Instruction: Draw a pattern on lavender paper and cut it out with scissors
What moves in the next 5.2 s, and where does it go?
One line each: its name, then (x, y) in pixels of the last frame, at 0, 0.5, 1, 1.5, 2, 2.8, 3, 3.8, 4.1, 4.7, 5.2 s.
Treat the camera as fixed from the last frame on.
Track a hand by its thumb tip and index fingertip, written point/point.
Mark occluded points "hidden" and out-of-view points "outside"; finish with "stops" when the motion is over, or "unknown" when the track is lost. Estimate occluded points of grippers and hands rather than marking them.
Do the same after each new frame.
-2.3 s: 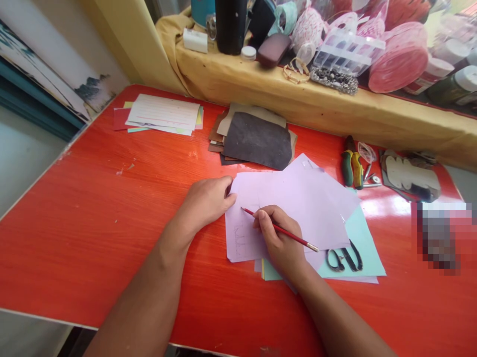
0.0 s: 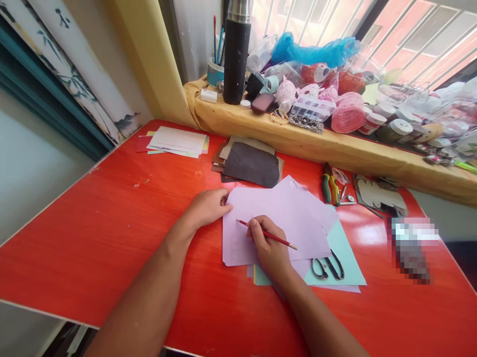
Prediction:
red pencil: (267, 234) (265, 233) (263, 232) (298, 218) (323, 189) (354, 215) stops
lavender paper with drawn pattern: (274, 220) (275, 221) (274, 221) (268, 228) (268, 226) (269, 221) (270, 221) (265, 201) (270, 159) (291, 178) (309, 196)
black-handled scissors: (325, 261) (325, 261) (325, 261) (325, 261) (325, 261) (327, 264) (326, 264) (330, 269) (341, 258) (322, 239) (320, 249)
left hand: (231, 205)/(224, 206) (231, 206)/(222, 205) (231, 206)/(222, 206) (231, 205)/(221, 204) (233, 205)/(219, 206) (240, 204)/(234, 197) (240, 205)/(234, 196) (234, 187)/(228, 182) (229, 170)/(221, 170) (248, 185)/(238, 186) (261, 200)/(250, 202)
right hand: (252, 220)/(249, 234) (252, 221)/(249, 235) (251, 220)/(248, 233) (271, 208)/(266, 217) (323, 194)/(306, 187) (324, 264)/(323, 257) (321, 265)/(318, 257) (326, 268)/(322, 257) (347, 269)/(332, 248) (331, 225)/(307, 218) (314, 230)/(304, 232)

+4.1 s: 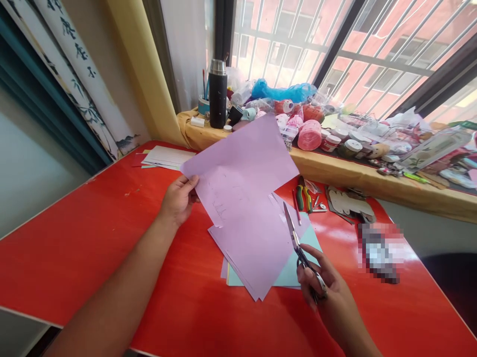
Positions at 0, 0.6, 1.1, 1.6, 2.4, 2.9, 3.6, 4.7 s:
lavender paper with drawn pattern: (240, 169) (256, 183) (272, 198) (264, 190) (210, 143) (206, 140) (270, 177) (208, 148)
black-handled scissors: (301, 252) (281, 232) (283, 243) (286, 246) (266, 236) (263, 237) (249, 264) (261, 242)
left hand: (204, 176)/(200, 178) (218, 187)/(214, 191) (229, 199)/(225, 205) (232, 206)/(222, 208) (202, 181)/(198, 179) (199, 179)/(195, 178) (230, 204)/(232, 204) (198, 177)/(195, 176)
right hand: (303, 259)/(298, 247) (283, 218)/(273, 218) (275, 225)/(272, 231) (275, 232)/(275, 239) (263, 247)/(263, 229) (270, 250)/(255, 228) (244, 271)/(238, 262) (262, 258)/(257, 229)

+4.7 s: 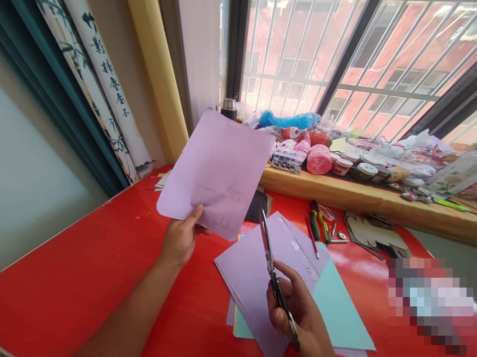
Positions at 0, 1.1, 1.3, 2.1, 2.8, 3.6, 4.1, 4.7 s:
lavender paper with drawn pattern: (218, 175) (233, 184) stops
left hand: (207, 204)/(204, 202) (224, 216)/(222, 217) (224, 217)/(221, 217) (224, 216)/(222, 218) (224, 216)/(220, 214) stops

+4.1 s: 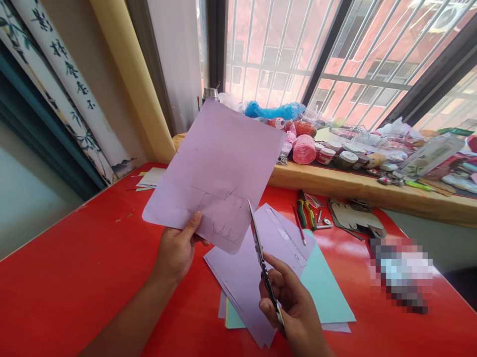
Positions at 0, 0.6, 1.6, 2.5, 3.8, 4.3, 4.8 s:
left hand: (204, 209)/(203, 211) (207, 212)/(204, 211) (211, 215)/(207, 217) (211, 216)/(208, 218) (212, 216)/(208, 215) (211, 215)/(207, 212) (211, 216)/(206, 221)

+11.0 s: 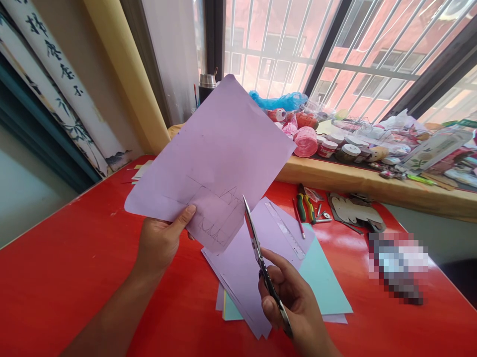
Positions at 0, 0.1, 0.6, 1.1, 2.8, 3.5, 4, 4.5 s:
lavender paper with drawn pattern: (215, 166) (215, 164) (215, 165) hidden (218, 169) (225, 164) (219, 165) (217, 171)
black-handled scissors: (262, 265) (262, 265) (263, 264) (263, 265) (255, 270) stops
left hand: (194, 204)/(191, 199) (195, 205)/(192, 205) (195, 205)/(191, 213) unknown
right hand: (262, 295)/(257, 251) (261, 295)/(256, 250) (262, 295)/(258, 251) (262, 294)/(257, 250) (253, 300)/(250, 257) (255, 301)/(250, 258) (255, 300)/(251, 257) (254, 306)/(250, 260)

